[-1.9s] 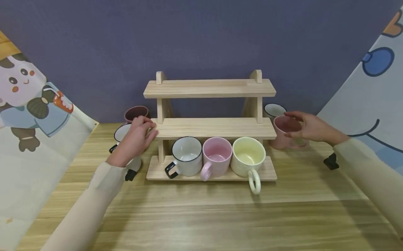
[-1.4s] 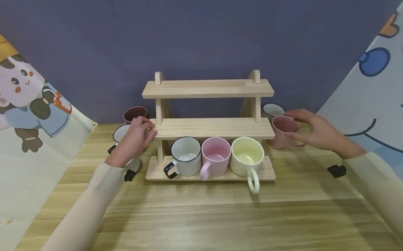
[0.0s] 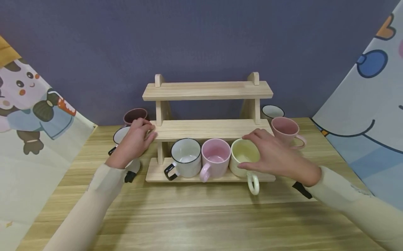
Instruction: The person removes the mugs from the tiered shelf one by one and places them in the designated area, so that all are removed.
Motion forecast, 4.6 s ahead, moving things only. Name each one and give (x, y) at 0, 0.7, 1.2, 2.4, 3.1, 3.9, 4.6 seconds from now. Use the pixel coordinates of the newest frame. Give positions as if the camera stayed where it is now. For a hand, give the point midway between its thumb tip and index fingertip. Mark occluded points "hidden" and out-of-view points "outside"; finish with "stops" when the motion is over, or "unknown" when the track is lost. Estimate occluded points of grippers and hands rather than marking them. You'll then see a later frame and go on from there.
pale yellow mug: (245, 158) (249, 162) (292, 159) (290, 158) (292, 156) stops
right hand: (244, 153) (252, 160) (293, 156) (294, 157) (298, 158) (290, 156) (239, 148)

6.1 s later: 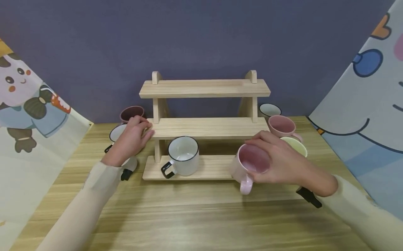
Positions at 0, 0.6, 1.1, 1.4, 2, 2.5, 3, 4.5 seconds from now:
light pink mug: (251, 164) (294, 179) (299, 183) (297, 183) (298, 182) (301, 180) stops
right hand: (250, 161) (296, 179) (300, 183) (298, 184) (302, 182) (308, 179) (298, 165) (263, 131)

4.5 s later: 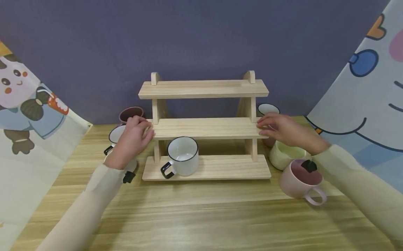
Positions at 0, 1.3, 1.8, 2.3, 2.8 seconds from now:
white mug with black rim and handle: (183, 155) (173, 156) (133, 174) (115, 188) (116, 190)
left hand: (153, 128) (174, 151) (134, 168) (115, 185) (114, 187)

